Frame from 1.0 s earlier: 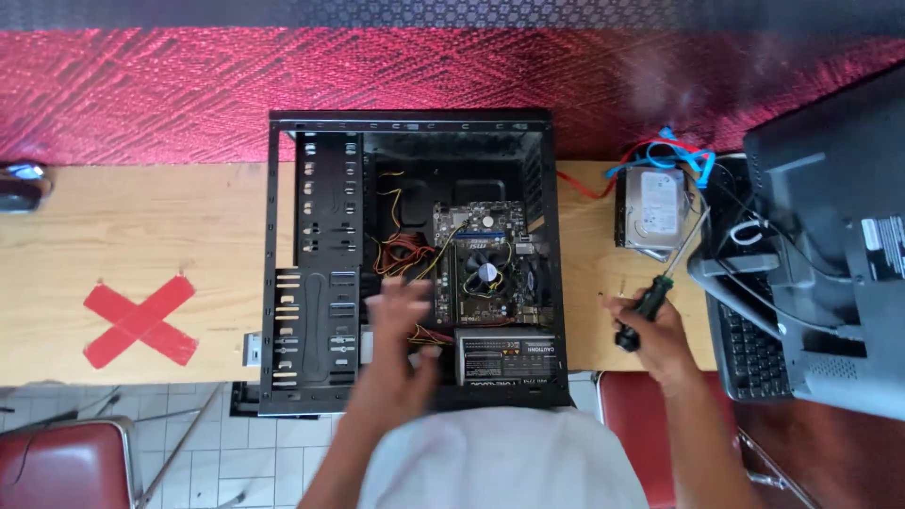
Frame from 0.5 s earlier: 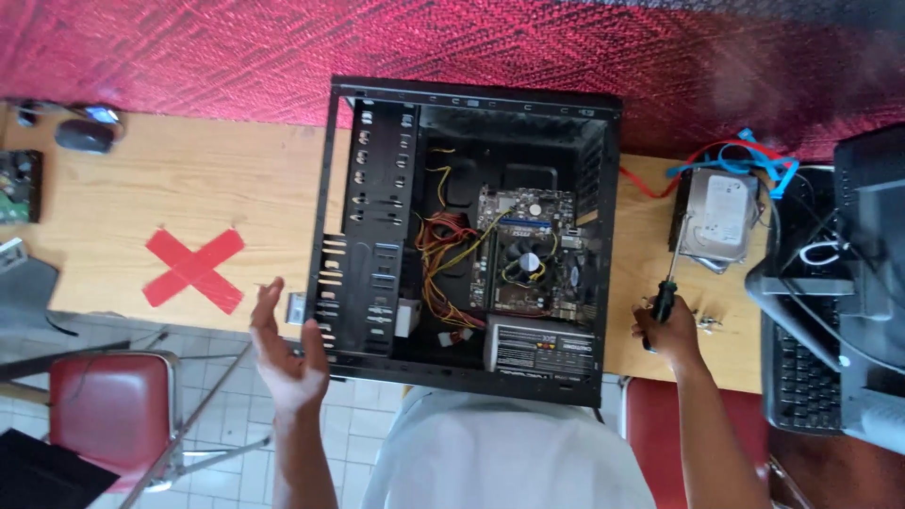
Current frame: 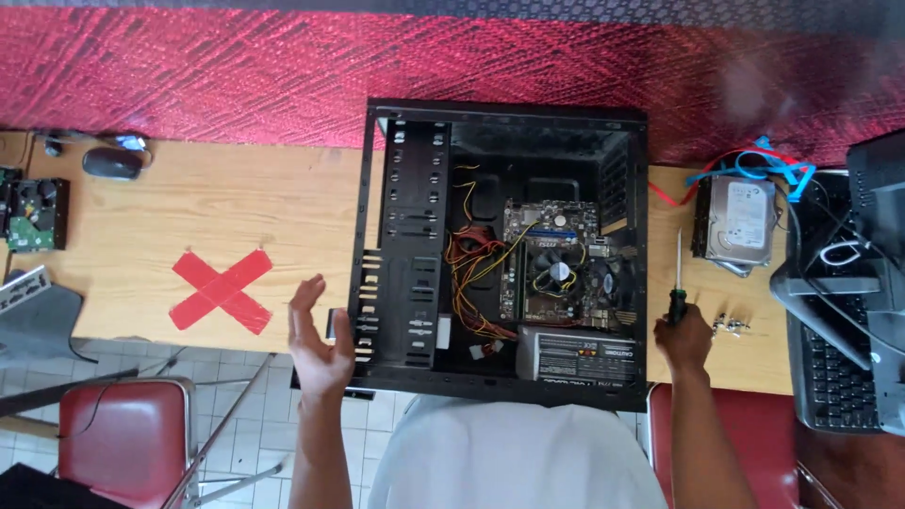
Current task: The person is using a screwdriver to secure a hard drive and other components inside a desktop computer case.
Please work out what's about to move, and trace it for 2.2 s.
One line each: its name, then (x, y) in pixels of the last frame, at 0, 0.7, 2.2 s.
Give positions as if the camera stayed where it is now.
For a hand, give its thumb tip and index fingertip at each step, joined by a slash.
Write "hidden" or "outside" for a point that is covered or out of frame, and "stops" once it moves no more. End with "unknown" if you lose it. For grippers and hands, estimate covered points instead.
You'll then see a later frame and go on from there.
screwdriver with black and green handle: (677, 290) (666, 310) hidden
left hand: (340, 310)/(324, 282) (336, 299)/(329, 273) (290, 391)/(305, 405)
right hand: (660, 322)/(674, 314) (658, 318)/(668, 304) (621, 256)/(634, 246)

